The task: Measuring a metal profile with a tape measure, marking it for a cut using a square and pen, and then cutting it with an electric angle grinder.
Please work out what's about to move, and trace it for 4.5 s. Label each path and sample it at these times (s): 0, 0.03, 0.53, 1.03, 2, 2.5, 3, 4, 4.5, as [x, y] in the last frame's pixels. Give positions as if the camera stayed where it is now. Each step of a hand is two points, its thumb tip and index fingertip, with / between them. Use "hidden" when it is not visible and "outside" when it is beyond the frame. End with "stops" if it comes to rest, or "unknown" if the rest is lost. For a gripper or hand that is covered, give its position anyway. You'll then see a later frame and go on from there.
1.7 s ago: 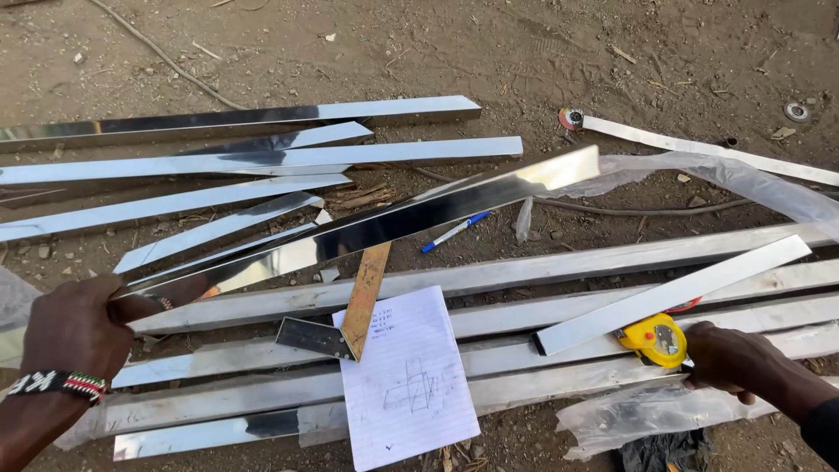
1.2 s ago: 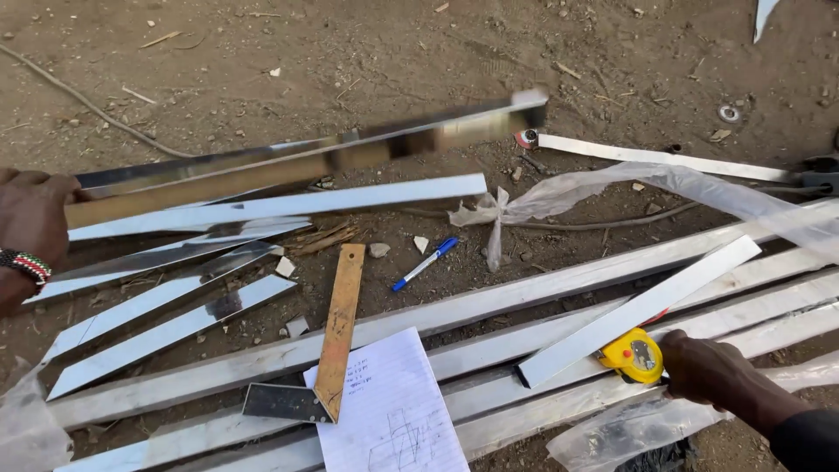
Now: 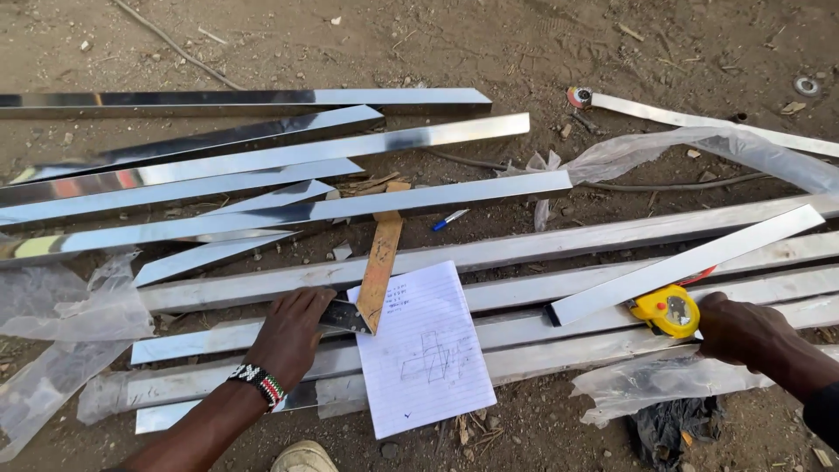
try square with orange blade and black handle: [375, 282] [374, 285] [456, 371] [491, 411] [516, 406] outside stops
long steel tube partly in plastic wrap: [524, 364] [524, 364] [524, 364] [524, 364] [524, 364] [524, 364] [521, 366] [501, 426] [504, 423]
left hand: [315, 334]/[333, 294] [315, 337]/[333, 298] [389, 437]/[404, 401] outside/[459, 449] [348, 383]/[346, 362] [211, 372]/[201, 351] [143, 395]/[130, 408] outside outside/[262, 470]
right hand: [699, 351]/[712, 320] [699, 351]/[711, 320] [707, 336]/[713, 322] [622, 402]/[614, 402] [507, 428]/[521, 420] unknown

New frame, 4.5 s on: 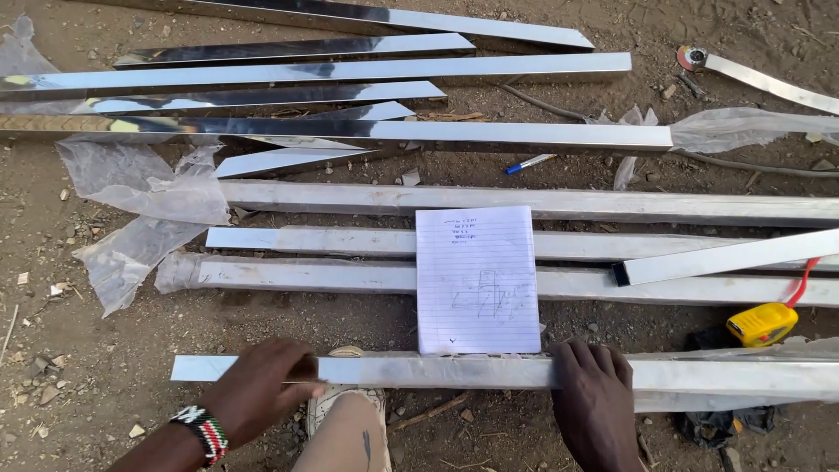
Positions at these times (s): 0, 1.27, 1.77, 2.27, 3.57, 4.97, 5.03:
long steel tube partly in plastic wrap: [551, 372] [600, 393] [613, 375] [555, 385] [166, 433] stops
yellow tape measure: [762, 324] [762, 324] [762, 324] [762, 324] [669, 329] hidden hidden
left hand: [325, 390]/[315, 364] [269, 413]/[283, 365] [243, 400]/[234, 354] [161, 388]/[127, 372] [275, 346]/[294, 334] outside outside
right hand: [562, 385]/[552, 362] [786, 403]/[762, 369] [793, 384]/[760, 358] outside [573, 342]/[593, 295] [407, 387]/[413, 389] [403, 391]/[406, 390]

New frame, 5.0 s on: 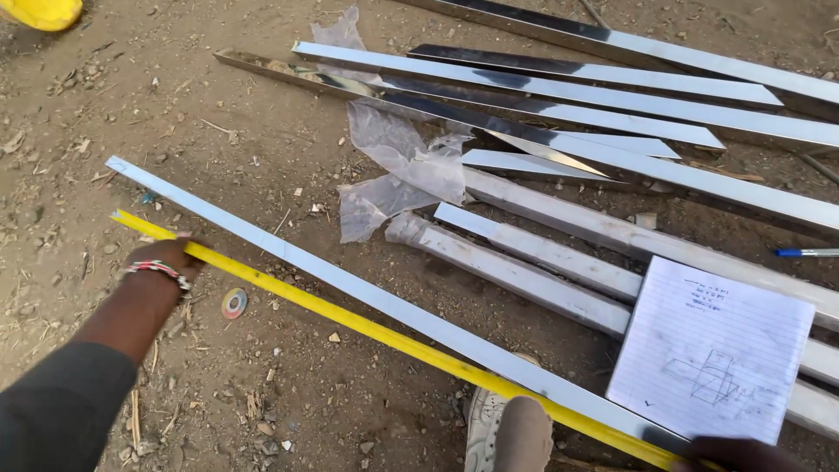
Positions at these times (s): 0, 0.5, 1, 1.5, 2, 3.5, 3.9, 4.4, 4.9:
yellow tape measure: hidden [481, 439] [551, 433] [532, 408] [550, 404] outside outside outside outside
left hand: [193, 252]/[195, 242] [222, 233]/[218, 236] [219, 232]/[219, 230] [216, 233]/[223, 236] [252, 241]/[252, 242] [727, 463]/[729, 443] [779, 471]/outside outside outside
right hand: [602, 428]/[595, 427] [438, 392]/[448, 403] [524, 399]/[505, 395] [512, 385]/[491, 390] [517, 376]/[526, 400] outside outside outside outside

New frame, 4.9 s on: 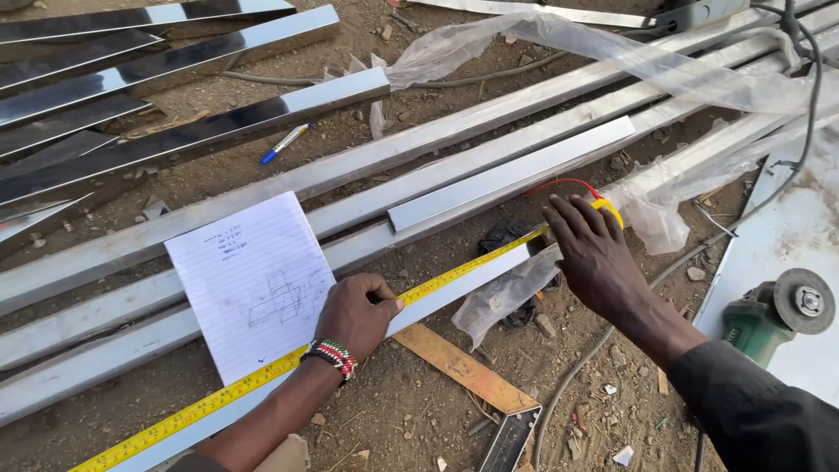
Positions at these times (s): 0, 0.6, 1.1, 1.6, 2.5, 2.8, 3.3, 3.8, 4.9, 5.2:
blue and white marker pen: [287, 142] [287, 142] [284, 145] [235, 173] [574, 306] [565, 327] [596, 320] [554, 249] [545, 242] [545, 242]
blue pen cap: [267, 157] [267, 157] [262, 158] [220, 174] [575, 345] [574, 371] [516, 360] stops
left hand: [397, 302]/[395, 314] [398, 302]/[392, 316] [380, 298]/[385, 302] [379, 305]/[391, 312] [399, 301]/[395, 314] stops
right hand: [565, 266]/[549, 211] [516, 215]/[504, 208] [284, 147]/[257, 138] [222, 163]/[205, 154] [574, 294]/[548, 270] [571, 328]/[541, 312] [597, 328]/[574, 323] [531, 248]/[523, 253] [516, 240]/[517, 252] [517, 240]/[516, 250]

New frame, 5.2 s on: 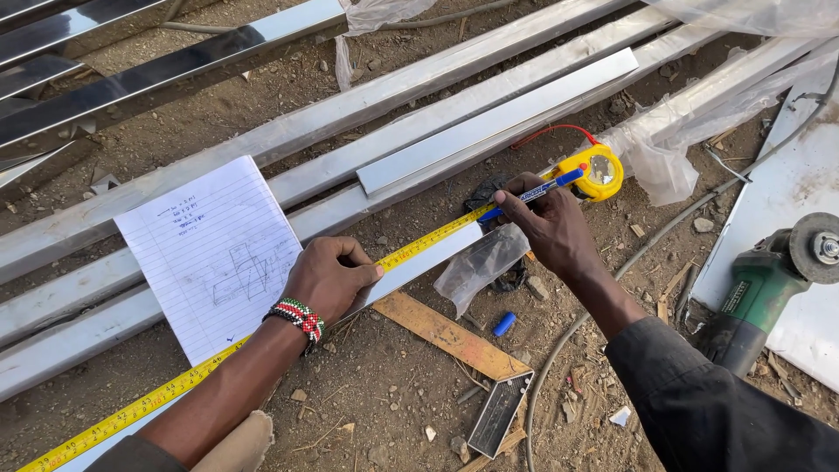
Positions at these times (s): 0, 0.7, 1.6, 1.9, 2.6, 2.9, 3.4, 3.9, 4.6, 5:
try square with orange blade and black handle: [472, 350] [472, 350] [472, 350] [472, 350] [472, 350] [472, 350] [472, 350] [472, 350] [463, 367] [504, 266]
yellow tape measure: [591, 172] [591, 172] [586, 168] [471, 215] [324, 260] [532, 171] [391, 201] [210, 175] [160, 168] [160, 168]
blue and white marker pen: [531, 195] [532, 193] [616, 172] [501, 221] [354, 269] [561, 181] [417, 209] [242, 198] [521, 410] [592, 322]
left hand: [371, 273]/[372, 274] [373, 274]/[376, 275] [374, 274]/[374, 280] [375, 257]/[377, 267] [216, 315]/[228, 320] [69, 287]/[76, 316] [203, 312]/[192, 339] [193, 220]/[195, 153] [371, 323]/[391, 328] [386, 323]/[370, 275]
right hand: [496, 193]/[496, 206] [499, 193]/[498, 205] [565, 192]/[604, 150] [458, 248]/[490, 189] [311, 279]/[366, 226] [498, 191]/[547, 158] [362, 228]/[404, 181] [198, 239]/[217, 180] [500, 382]/[505, 362] [543, 317]/[575, 316]

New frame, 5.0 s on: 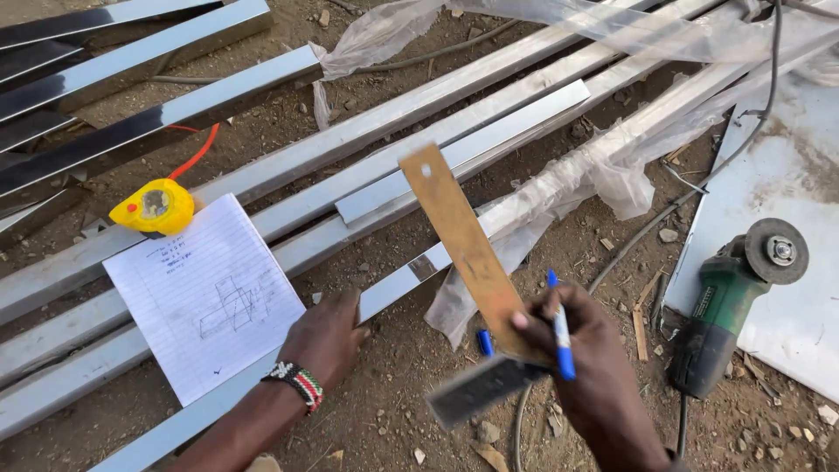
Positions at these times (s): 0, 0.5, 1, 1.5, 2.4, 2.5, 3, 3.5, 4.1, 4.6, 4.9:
try square with orange blade and black handle: [482, 278] [289, 350] [261, 342] [248, 341] [244, 342] [243, 343] [245, 345] [241, 350] [228, 351] [196, 364] [192, 360]
long steel tube partly in plastic wrap: [393, 286] [341, 336] [298, 345] [268, 361] [268, 361] [268, 361] [285, 359] [304, 356] [302, 352] [303, 352] [296, 353]
blue and white marker pen: [560, 325] [370, 389] [336, 385] [353, 371] [302, 381] [293, 384] [328, 344] [325, 332] stops
lined notebook with a sketch: [207, 296] [128, 313] [127, 323] stops
left hand: [374, 338]/[358, 293] [200, 439]/[208, 398] [287, 450]/[296, 376] [283, 447]/[286, 371] [282, 444]/[285, 372] [284, 442]/[284, 371] [279, 444]/[284, 372] [279, 448]/[277, 391] [278, 442]/[262, 391] [316, 389]/[256, 385] [311, 391]/[250, 392]
right hand: [516, 323]/[544, 320] [333, 380]/[359, 383] [328, 385]/[320, 366] [321, 363]/[321, 358] [272, 383]/[277, 367] [265, 387]/[269, 363] [309, 363]/[307, 334] [318, 364]/[307, 332] [335, 348]/[315, 333] [332, 355]/[315, 332] [313, 360]/[312, 337]

